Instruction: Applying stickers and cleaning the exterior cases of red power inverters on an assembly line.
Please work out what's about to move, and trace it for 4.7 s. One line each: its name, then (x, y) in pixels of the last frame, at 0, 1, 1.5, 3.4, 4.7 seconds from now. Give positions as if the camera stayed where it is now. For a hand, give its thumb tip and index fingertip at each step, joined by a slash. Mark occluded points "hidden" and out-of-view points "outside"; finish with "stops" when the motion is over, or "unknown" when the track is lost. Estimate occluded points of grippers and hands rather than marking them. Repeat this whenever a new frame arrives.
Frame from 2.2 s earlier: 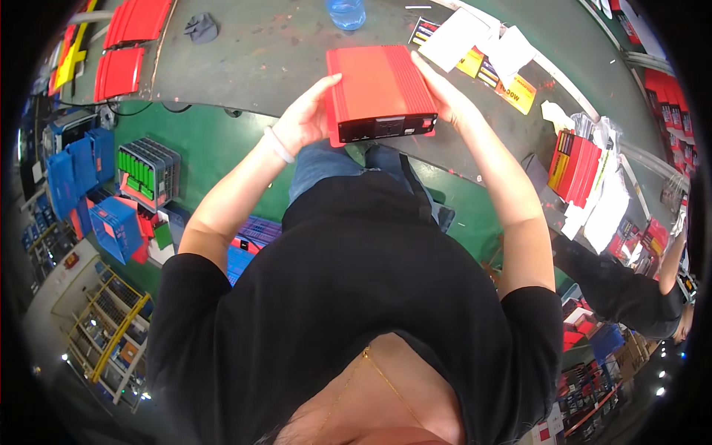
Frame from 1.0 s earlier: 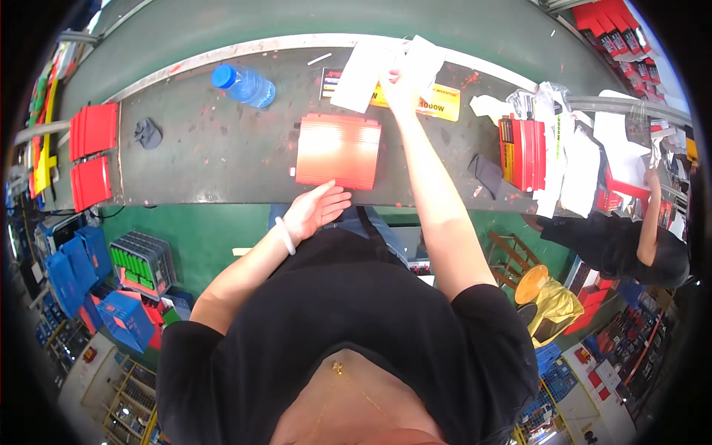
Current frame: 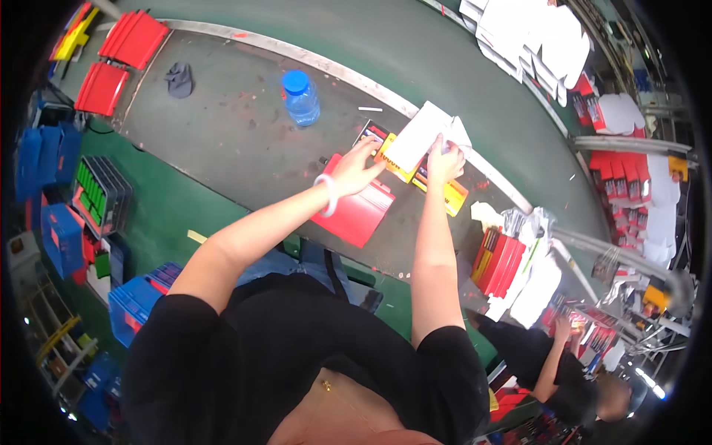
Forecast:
bunch of white backing papers: (428, 133) (206, 238) hidden hidden hidden
yellow and black 1000W sticker: (389, 152) hidden hidden (393, 146) (374, 189)
left hand: (383, 168)/(380, 147) (206, 234)/(203, 229) (233, 140)/(234, 133) (212, 164)/(210, 157) (341, 215)/(347, 209)
right hand: (437, 137)/(447, 142) (234, 236)/(237, 232) (263, 238)/(269, 238) (390, 155)/(393, 154) (368, 211)/(363, 199)

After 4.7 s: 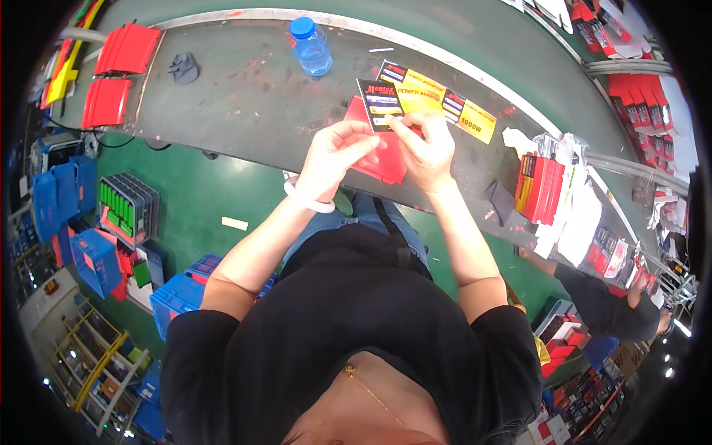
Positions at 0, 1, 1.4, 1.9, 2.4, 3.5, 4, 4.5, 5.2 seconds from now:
yellow and black 1000W sticker: (400, 106) (401, 99) (406, 88) (425, 91) (522, 132) (342, 154) (375, 148) (371, 153) (378, 147)
white sticker backing sheet: hidden hidden hidden (410, 85) (398, 42) (406, 93) stops
left hand: (373, 138)/(377, 133) (386, 128)/(391, 122) (386, 126)/(389, 121) (379, 96)/(378, 96) (374, 68)/(359, 55) (308, 143)/(318, 142) (333, 131)/(333, 128) (333, 136)/(332, 136) (341, 129)/(338, 128)
right hand: (400, 135)/(392, 119) (405, 119)/(402, 113) (393, 114)/(393, 107) (436, 104)/(433, 100) (539, 142)/(534, 136) (372, 174)/(376, 167) (411, 169)/(414, 166) (407, 170)/(413, 167) (410, 165)/(414, 165)

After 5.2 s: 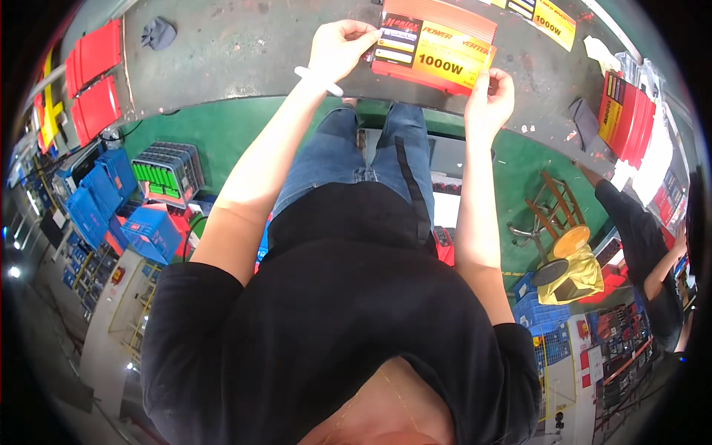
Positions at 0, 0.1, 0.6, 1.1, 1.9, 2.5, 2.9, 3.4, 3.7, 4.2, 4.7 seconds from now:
yellow and black 1000W sticker: (434, 51) (435, 52) (435, 52) (434, 51) (434, 52) (433, 52) (433, 53) (432, 53) (433, 50) (440, 51) (419, 46)
left hand: (379, 34)/(374, 32) (379, 35)/(374, 33) (380, 36)/(373, 32) (376, 35)/(372, 35) (375, 35)/(371, 36) (376, 35)/(372, 36) (379, 36)/(373, 32) (382, 37)/(374, 31) (382, 39)/(368, 24) (408, 70)/(412, 32) (394, 85)/(386, 20)

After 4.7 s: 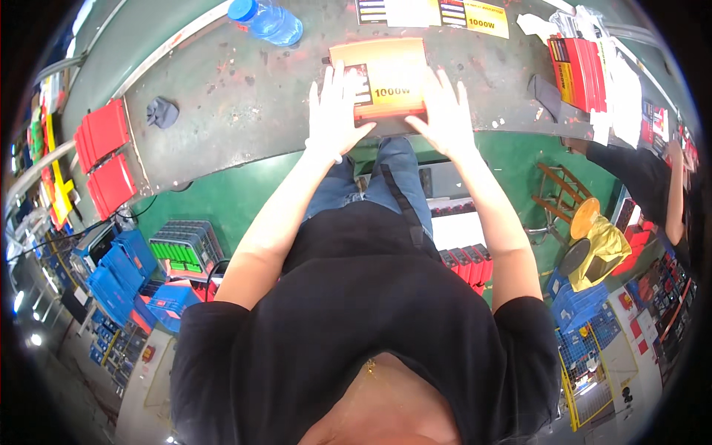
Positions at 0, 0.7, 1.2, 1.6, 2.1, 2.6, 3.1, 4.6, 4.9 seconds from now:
red power inverter: (379, 79) (379, 79) (379, 79) (379, 79) (381, 74) (382, 72) (530, 65) hidden hidden
yellow and black 1000W sticker: (380, 85) (380, 85) (380, 85) (380, 85) (382, 81) (385, 78) (515, 75) hidden hidden
red power inverter: (107, 131) (107, 131) (107, 131) (107, 131) (107, 131) (107, 131) (107, 131) (108, 128) (94, 147)
dark grey cloth: (161, 112) (161, 112) (161, 112) (161, 112) (161, 112) (161, 112) (161, 112) (158, 117) (128, 99)
left hand: (373, 123)/(350, 70) (360, 117)/(353, 68) (360, 121)/(355, 70) (349, 100)/(326, 71) (370, 96)/(333, 75) (346, 83)/(343, 78) (482, 80)/(472, 20) (125, 124)/(118, 141) (116, 143)/(106, 152)
right hand: (411, 118)/(424, 78) (405, 114)/(430, 89) (414, 77)/(439, 61) (423, 58)/(437, 54) (395, 82)/(432, 62) (400, 78)/(415, 64) (518, 101)/(534, 84) (183, 105)/(167, 101) (141, 82)/(142, 79)

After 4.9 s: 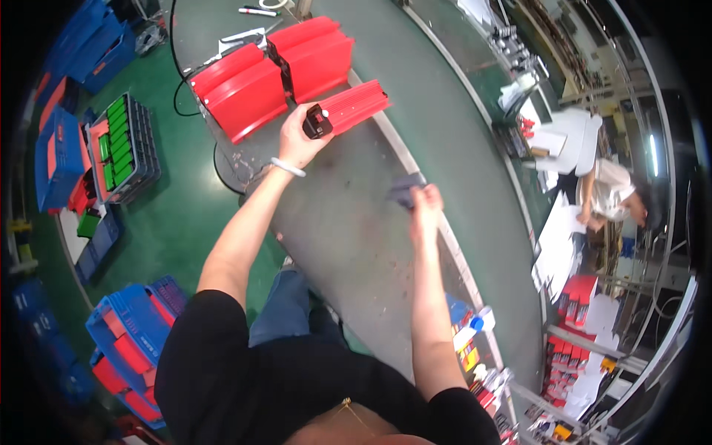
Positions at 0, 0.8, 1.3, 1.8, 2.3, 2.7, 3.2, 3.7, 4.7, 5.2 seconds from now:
red power inverter: (347, 109) (368, 272) (382, 295) (390, 290) (403, 316) (402, 327) (402, 300) (419, 295) (392, 254) (392, 255)
dark grey cloth: (407, 190) (404, 289) (433, 289) (378, 337) (449, 325) (459, 322) (401, 334) (412, 323) (432, 301) (437, 309)
left hand: (331, 132)/(318, 108) (330, 257)/(338, 229) (338, 264)/(359, 250) (347, 266)/(369, 254) (343, 282)/(365, 278) (345, 289)/(370, 284) (347, 282)/(375, 278) (343, 329)/(381, 278) (348, 207)/(364, 211) (347, 208)/(365, 218)
right hand: (410, 187)/(414, 189) (417, 284)/(411, 277) (437, 277)/(438, 272) (363, 328)/(361, 329) (464, 308)/(462, 297) (454, 299)/(464, 297) (437, 305)/(413, 281) (413, 323)/(438, 287) (436, 292)/(445, 279) (425, 285)/(437, 284)

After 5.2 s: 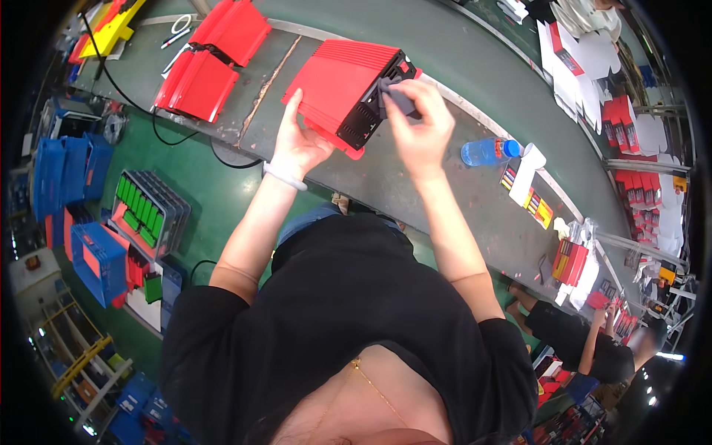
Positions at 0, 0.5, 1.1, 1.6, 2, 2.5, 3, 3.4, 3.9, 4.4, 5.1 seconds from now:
red power inverter: (347, 96) (342, 93) (352, 93) (388, 117) (390, 128) (397, 147) (373, 149) (359, 133) (365, 127) (397, 140) (379, 143)
dark grey cloth: (396, 98) (403, 92) (544, 160) (506, 137) hidden hidden hidden (495, 122) (531, 143) (483, 144) (417, 146)
blue plastic bottle: (488, 152) (488, 152) (488, 152) (499, 155) (494, 165) (521, 159) (489, 152) (493, 147) (496, 141) stops
left hand: (296, 90)/(326, 95) (296, 94)/(326, 97) (308, 95)/(339, 103) (342, 119)/(367, 122) (346, 138)/(371, 135) (349, 160)/(385, 146) (328, 162)/(361, 145) (314, 144)/(351, 132) (321, 129)/(355, 125) (348, 138)/(382, 137) (338, 142)/(365, 141)
right hand: (392, 101)/(399, 91) (400, 95)/(406, 86) (545, 154)/(547, 148) (503, 135)/(510, 130) (516, 163)/(508, 163) (501, 156)/(490, 158) (516, 144)/(510, 143) (491, 123)/(499, 122) (546, 143)/(531, 127) (490, 135)/(484, 127) (412, 152)/(415, 142)

